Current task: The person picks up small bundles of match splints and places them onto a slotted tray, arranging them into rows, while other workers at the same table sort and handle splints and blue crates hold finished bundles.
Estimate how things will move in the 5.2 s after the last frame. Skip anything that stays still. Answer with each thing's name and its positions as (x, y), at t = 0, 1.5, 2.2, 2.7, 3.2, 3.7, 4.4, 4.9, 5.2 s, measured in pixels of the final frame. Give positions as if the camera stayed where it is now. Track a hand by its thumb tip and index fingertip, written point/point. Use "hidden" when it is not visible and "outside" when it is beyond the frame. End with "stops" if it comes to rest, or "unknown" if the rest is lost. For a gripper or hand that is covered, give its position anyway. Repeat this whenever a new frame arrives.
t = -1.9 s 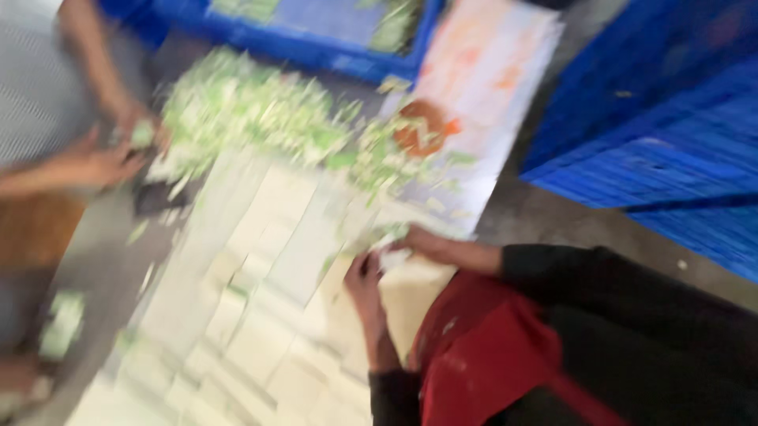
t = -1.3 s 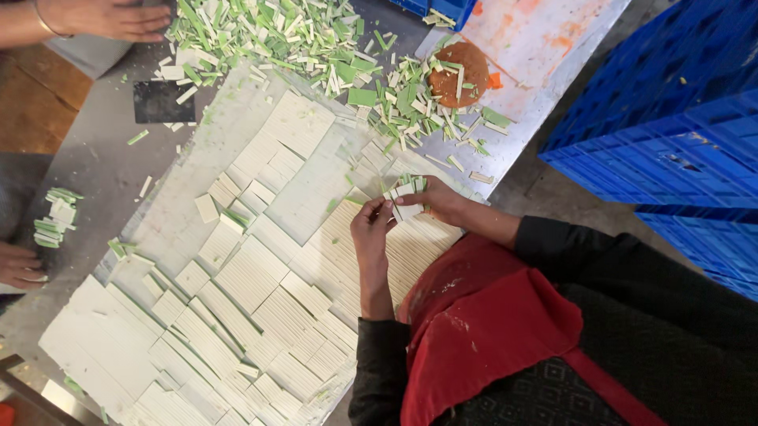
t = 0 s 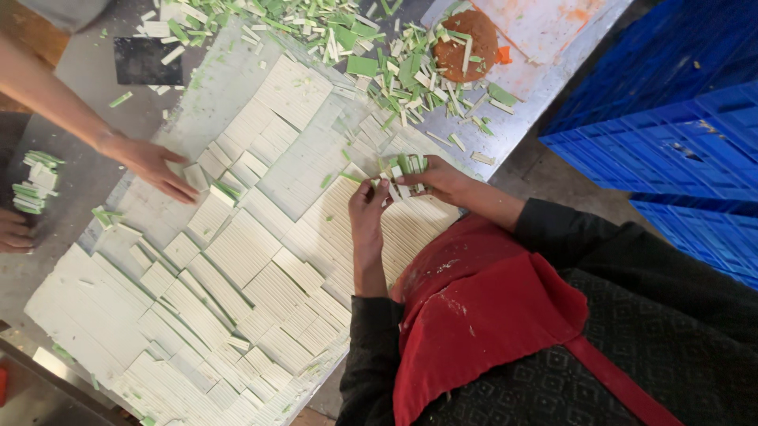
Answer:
bundle of green and white splints: (405, 174) (400, 177) (412, 176) (413, 180) (394, 169) (385, 164) (385, 168) (390, 172) (390, 174)
long white slab of splints: (268, 215) (268, 215) (268, 215) (267, 210) (311, 195) (377, 191) (382, 195) (377, 200) (380, 205)
left hand: (384, 184)/(387, 182) (412, 188)/(378, 166) (331, 189)/(301, 183) (264, 216)/(234, 219) (305, 189)/(298, 189) (359, 187)/(361, 184) (359, 183)/(364, 188) (362, 182)/(365, 186) (364, 184)/(361, 182)
right hand: (403, 181)/(397, 173) (400, 177)/(395, 172) (405, 179)/(399, 173) (405, 184)/(397, 178) (385, 176)/(380, 168) (372, 179)/(366, 165) (373, 182)/(368, 170) (379, 183)/(375, 175) (379, 190)/(373, 176)

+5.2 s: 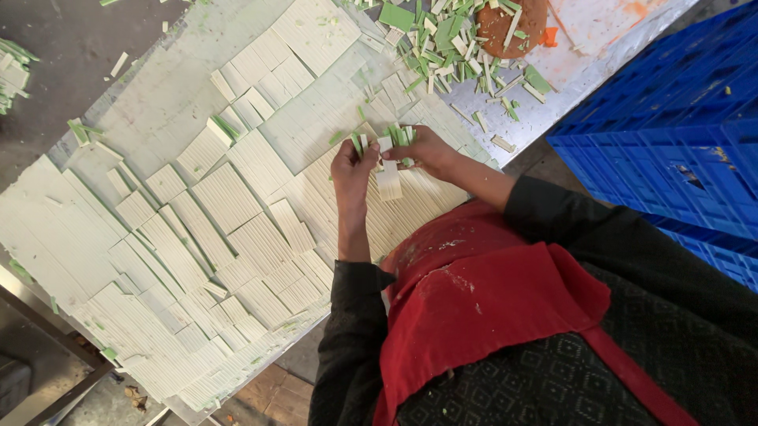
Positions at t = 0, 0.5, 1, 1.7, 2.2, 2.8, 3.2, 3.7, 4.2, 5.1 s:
bundle of green and white splints: (402, 141) (400, 141) (403, 138) (402, 137) (400, 143) (402, 136) (414, 119) (404, 130) (405, 127) (401, 133)
long white slab of splints: (387, 170) (386, 168) (389, 163) (385, 160) (377, 157) (380, 157) (396, 146) (388, 152) stops
left hand: (375, 146)/(371, 143) (368, 148)/(366, 148) (369, 149)/(371, 148) (370, 150)/(369, 148) (361, 142)/(358, 142) (358, 147)/(356, 147) (365, 153)/(365, 152) (379, 150)/(372, 160) (377, 144)/(374, 149) (366, 142)/(368, 142)
right hand: (389, 155)/(383, 140) (387, 156)/(385, 141) (388, 150)/(388, 140) (387, 149)/(388, 139) (386, 160)/(383, 144) (388, 146)/(387, 138) (398, 132)/(401, 120) (388, 144)/(388, 136) (390, 142)/(390, 132) (388, 149)/(393, 134)

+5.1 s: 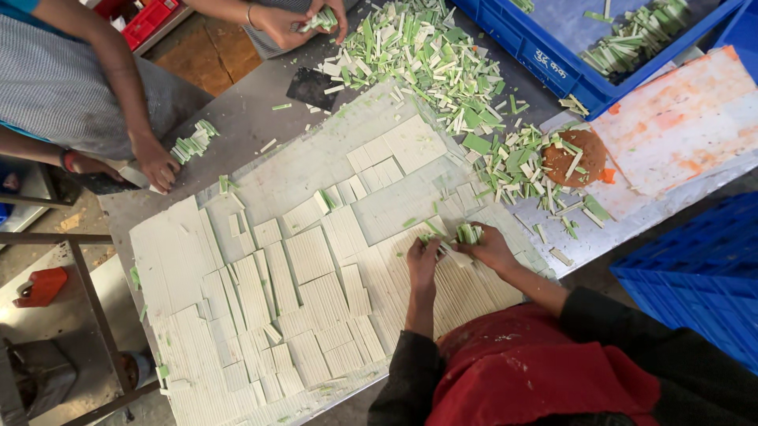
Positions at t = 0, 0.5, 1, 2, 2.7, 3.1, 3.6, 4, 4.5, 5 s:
left hand: (435, 237)/(437, 237) (418, 233)/(423, 238) (450, 241)/(448, 243) (448, 246)/(447, 247) (447, 245)/(449, 247) (432, 245)/(438, 244) (448, 245)/(448, 243) (453, 244)/(453, 242) (452, 245)/(453, 248) (450, 243)/(450, 248)
right hand: (454, 247)/(460, 235) (472, 261)/(462, 233) (462, 242)/(461, 233) (459, 248)/(456, 236) (459, 247)/(455, 235) (463, 246)/(459, 239) (465, 249)/(463, 241) stops

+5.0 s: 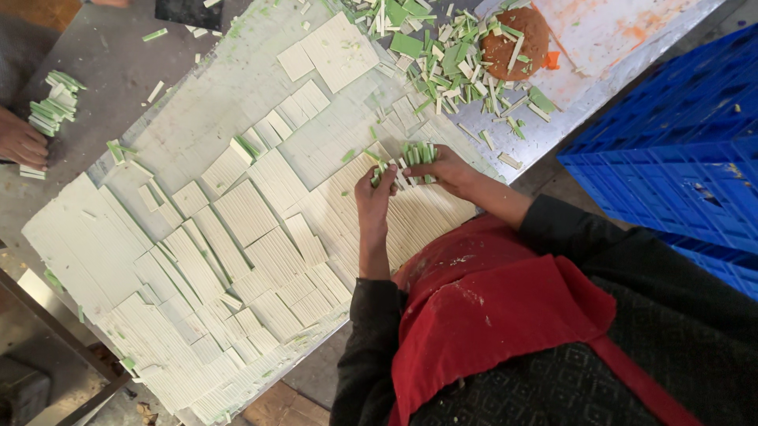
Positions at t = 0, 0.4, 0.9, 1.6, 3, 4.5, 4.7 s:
bundle of green and white splints: (418, 160) (410, 170) (408, 172) (467, 179) hidden hidden hidden
left hand: (393, 167)/(395, 171) (394, 163)/(387, 168) (400, 178)/(393, 166) (474, 212)/(449, 153) (323, 165)/(299, 148) (352, 224)/(352, 219) (351, 228)/(349, 223)
right hand: (409, 174)/(403, 164) (407, 170)/(401, 164) (406, 184)/(395, 161) (463, 174)/(451, 172) outside (365, 215)/(363, 214) (356, 218)/(355, 217)

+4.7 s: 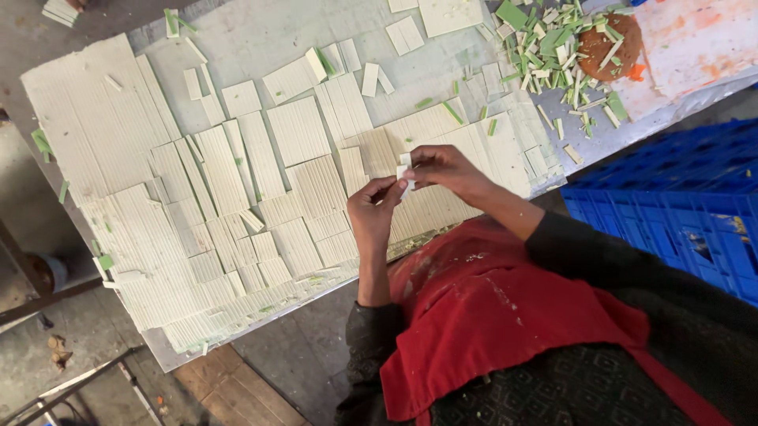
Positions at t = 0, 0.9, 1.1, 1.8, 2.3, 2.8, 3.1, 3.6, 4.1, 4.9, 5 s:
small bunch of white splints: (405, 173) (395, 168) (396, 172) (410, 175) (415, 178) (407, 150) (410, 155) (414, 155) (418, 157) stops
short white slab of splints: (353, 168) (353, 168) (353, 168) (353, 168) (352, 162) (385, 153) (391, 159) (395, 160) (396, 163) stops
left hand: (401, 183)/(397, 179) (392, 170)/(392, 167) (396, 174)/(394, 171) (420, 179)/(401, 163) (364, 165)/(338, 142) (377, 154)/(371, 146) (381, 158)/(382, 158) (383, 160)/(386, 160) (387, 163)/(391, 161) (392, 166)/(393, 166) (393, 167)/(395, 166)
right hand: (413, 173)/(410, 172) (406, 160)/(400, 162) (407, 166)/(401, 166) (411, 158)/(398, 165) (403, 166)/(401, 167) (396, 147)/(391, 146) (395, 155)/(391, 157) (396, 156)/(397, 157) (402, 160)/(402, 163) stops

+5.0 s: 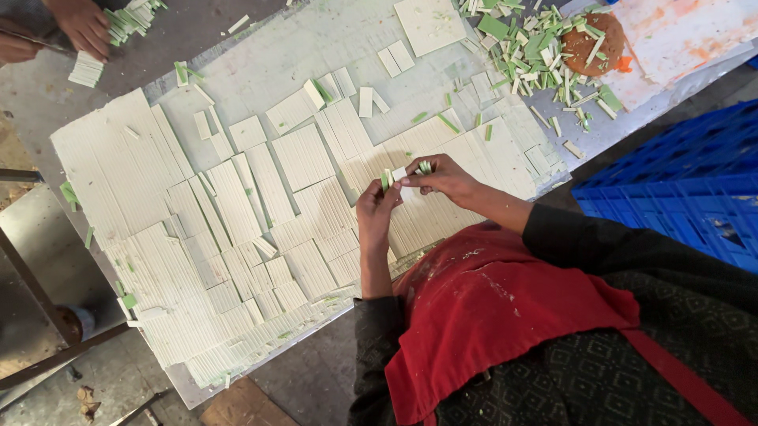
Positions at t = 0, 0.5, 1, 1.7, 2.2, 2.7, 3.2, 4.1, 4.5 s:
small bunch of white splints: (424, 173) (426, 176) (424, 186) (419, 190) (426, 223) (422, 204) (420, 188) stops
short white slab of splints: hidden hidden hidden (365, 217) (369, 213) (373, 210) (400, 192) stops
left hand: (396, 184)/(398, 184) (394, 183)/(397, 183) (399, 185)/(401, 186) (430, 205)/(407, 169) (410, 221)/(384, 180) (368, 201)/(361, 196) (388, 197)/(388, 196) (386, 197)/(390, 196) (390, 196)/(393, 202)
right hand: (405, 182)/(406, 182) (407, 179)/(404, 179) (410, 180)/(404, 180) (413, 171)/(403, 176) (415, 216)/(410, 219) (411, 204)/(407, 203) (402, 194)/(395, 190) (404, 189)/(396, 186) (405, 196)/(400, 192)

